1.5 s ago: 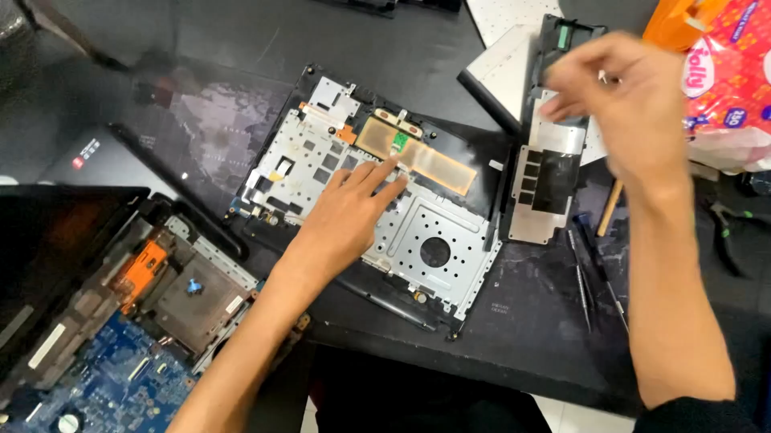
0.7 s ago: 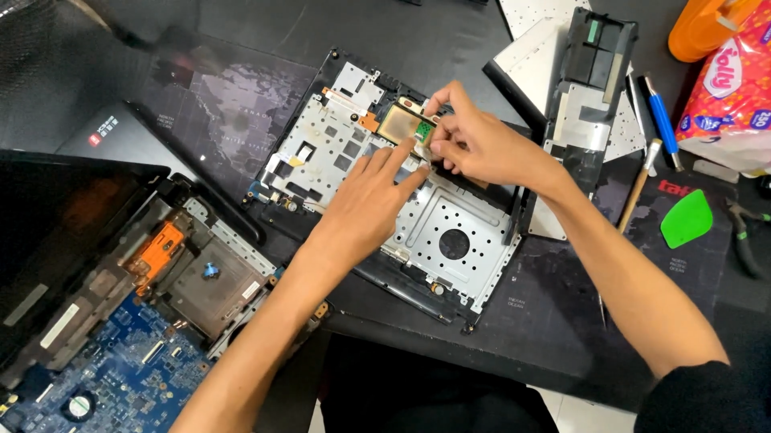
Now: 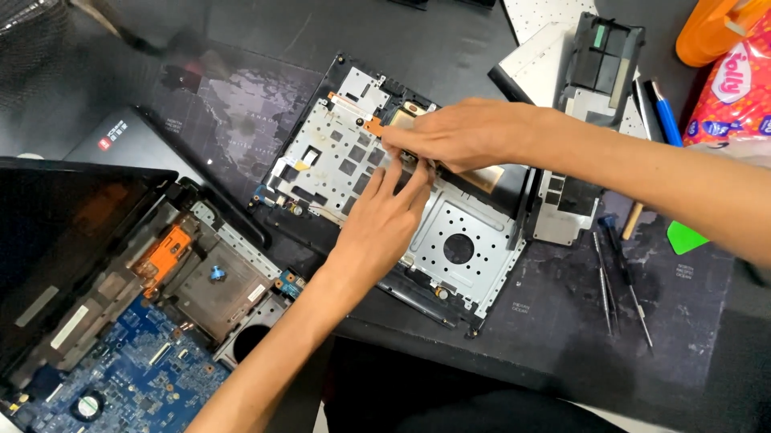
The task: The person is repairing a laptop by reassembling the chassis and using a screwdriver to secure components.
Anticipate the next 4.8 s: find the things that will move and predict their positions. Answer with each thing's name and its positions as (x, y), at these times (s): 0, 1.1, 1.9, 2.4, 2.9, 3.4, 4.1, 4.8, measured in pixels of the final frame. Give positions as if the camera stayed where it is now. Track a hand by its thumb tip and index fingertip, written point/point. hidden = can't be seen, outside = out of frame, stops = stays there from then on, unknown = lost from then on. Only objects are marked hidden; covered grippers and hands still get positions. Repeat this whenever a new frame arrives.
laptop palmrest top case: (395, 192) (399, 194) (418, 194) (418, 192) (417, 195) (429, 184) (466, 177) (387, 301)
black and silver cover panel: (587, 126) (587, 126) (619, 137) (613, 166) (613, 166) (613, 166) hidden hidden
metal tweezers: (605, 283) (605, 283) (605, 283) (575, 312) (567, 344) (567, 344) (567, 344) hidden
left hand: (407, 209)/(422, 169) (403, 212)/(427, 171) (362, 152)/(381, 124) (325, 141)/(316, 106) (318, 132)/(307, 89) (319, 98)/(314, 80) (265, 139)/(245, 162) outside
right hand: (447, 151)/(378, 131) (426, 158)/(449, 104) (564, 211)/(565, 188) (538, 224)/(548, 204) (546, 239)/(549, 212) (558, 250)/(559, 215) (641, 210)/(627, 210) (519, 215)/(502, 177)

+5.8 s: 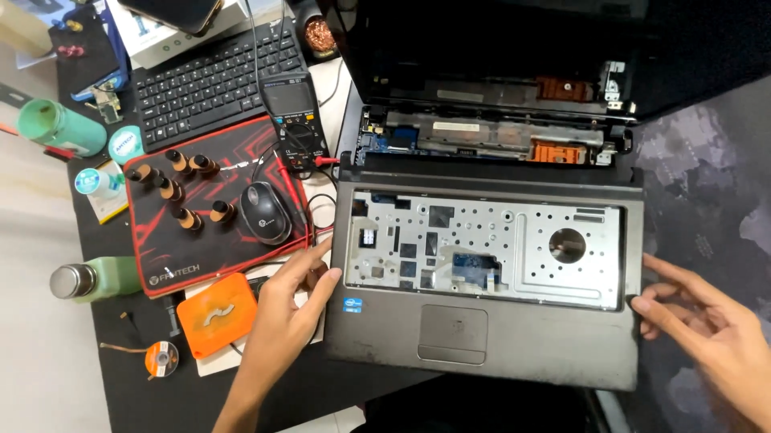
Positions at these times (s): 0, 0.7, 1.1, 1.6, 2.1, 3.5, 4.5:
laptop palmrest top case: (484, 271) (480, 238) (486, 229) (491, 228) (488, 223) (474, 232) (666, 321)
black Acer laptop: (488, 150) (488, 150) (488, 150) (488, 150) (488, 150) (480, 160) (718, 253)
left hand: (338, 275)/(331, 234) (354, 224)/(344, 182) (360, 222)/(353, 179) (360, 218)/(352, 175) (357, 209)/(351, 166) (358, 210)/(344, 171) (554, 231)/(556, 183)
right hand: (643, 308)/(647, 264) (627, 271)/(631, 236) (626, 267)/(633, 228) (636, 258)/(642, 224) (636, 255)/(641, 222) (634, 147)/(642, 131) outside

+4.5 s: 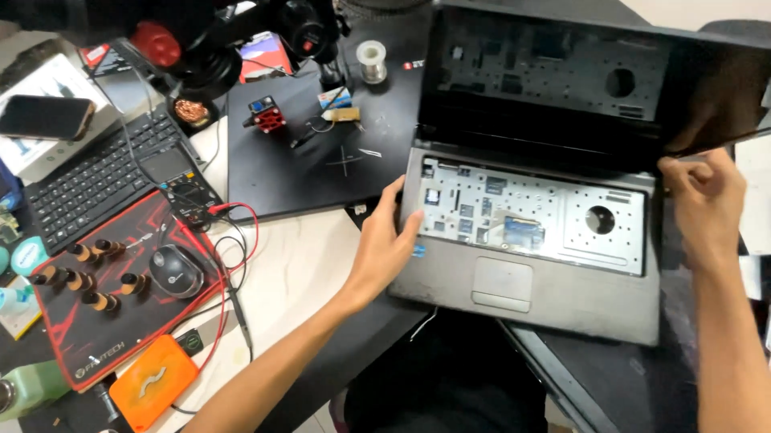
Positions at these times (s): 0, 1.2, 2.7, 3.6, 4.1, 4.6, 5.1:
laptop palmrest top case: (528, 243) (562, 264) (565, 255) (564, 260) (559, 260) (564, 267) (551, 260)
black Acer laptop: (542, 180) (585, 210) (582, 204) (595, 207) (583, 201) (583, 206) (568, 199)
left hand: (418, 213)/(404, 177) (468, 213)/(458, 181) (467, 212)/(469, 174) (454, 237)/(451, 206) (448, 262)/(450, 280) (449, 267)/(439, 289) (436, 284)/(429, 261)
right hand: (670, 170)/(678, 184) (709, 245)/(740, 223) (701, 239)/(726, 216) (504, 186)/(507, 160) (502, 189)/(505, 160) (467, 315)/(460, 290) (484, 320)/(466, 291)

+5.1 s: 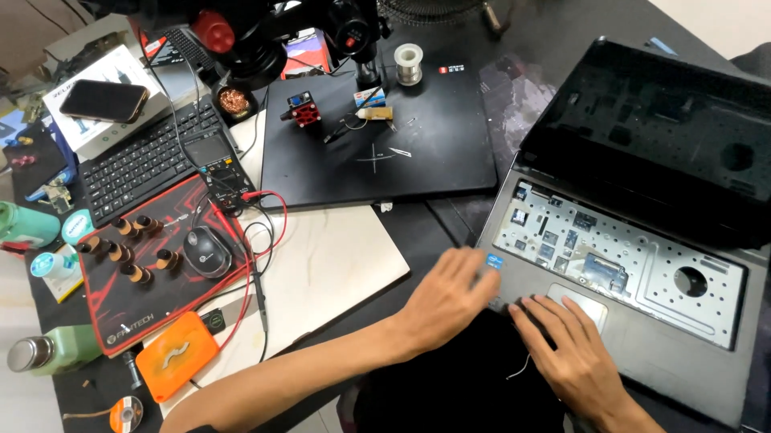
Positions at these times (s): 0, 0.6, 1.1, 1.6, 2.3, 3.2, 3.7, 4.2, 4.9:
black Acer laptop: (632, 223) (643, 221) (641, 226) (630, 219) (645, 235) (656, 238) (659, 235) (658, 237) (653, 230)
left hand: (489, 296)/(483, 272) (501, 337)/(506, 317) (543, 353)/(548, 338) (578, 357)/(591, 344) (649, 384)/(675, 368) (707, 316)/(708, 307) (708, 306)/(711, 301) (706, 304)/(713, 298) (712, 317)/(711, 305)
right hand: (531, 338)/(514, 307) (546, 356)/(531, 324) (578, 371)/(570, 349) (619, 386)/(609, 354) (706, 429)/(702, 398) (720, 406)/(737, 400) outside outside outside/(764, 320)

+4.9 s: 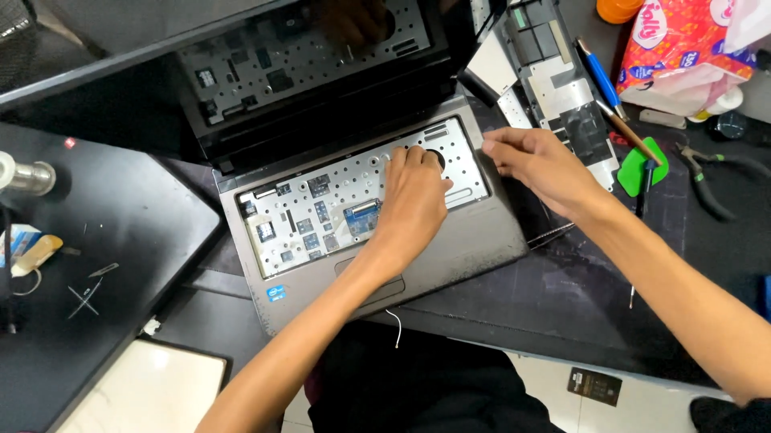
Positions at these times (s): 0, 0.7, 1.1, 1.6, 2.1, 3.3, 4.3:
small blue part: hidden hidden hidden hidden (524, 151) (524, 173) (513, 186)
left hand: (445, 184)/(438, 174) (442, 185)/(440, 176) (447, 185)/(442, 177) (448, 187)/(442, 178) (448, 187)/(443, 177) (458, 150)/(463, 156) (472, 160)/(468, 119)
right hand: (490, 147)/(477, 145) (493, 98)/(455, 150) (504, 102)/(468, 152) (511, 122)/(493, 150) (525, 160)/(513, 153) (518, 184)/(519, 164) (496, 51)/outside

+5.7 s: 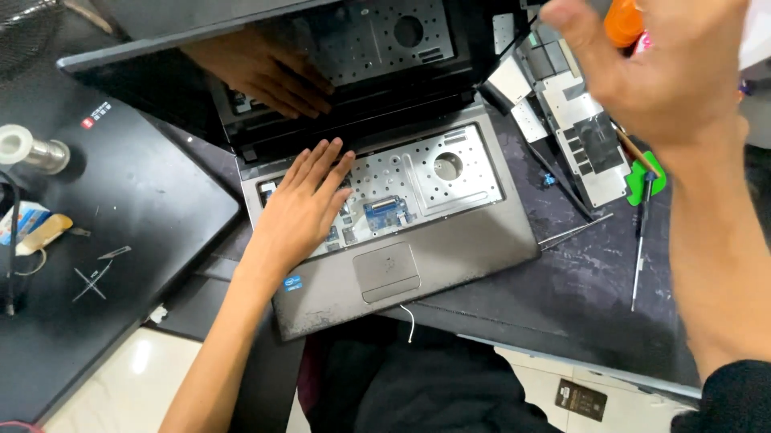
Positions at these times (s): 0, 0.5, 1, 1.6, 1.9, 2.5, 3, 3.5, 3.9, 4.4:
laptop palmrest top case: (388, 216) (374, 238) (374, 238) (374, 238) (374, 238) hidden hidden hidden hidden hidden
black Acer laptop: (367, 156) (368, 162) (380, 194) (406, 196) (408, 194) (417, 205) (413, 201) (411, 199) (409, 205) (429, 134)
left hand: (350, 194)/(350, 153) (119, 135)/(60, 81) (135, 190)/(148, 176) (267, 141)/(261, 154) (272, 140)/(263, 158) (276, 150)/(264, 160) (279, 146)/(263, 144) (276, 144)/(265, 144) (283, 174)/(264, 144) (179, 214)/(63, 118)
right hand: (538, 29)/(573, 1) (530, 10)/(508, 1) (568, 77)/(521, 77) (569, 183)/(515, 169) (572, 188)/(520, 173) (528, 259)/(499, 248) (491, 287)/(479, 261) (486, 203)/(490, 159) (481, 142)/(513, 116) (593, 131)/(606, 99)

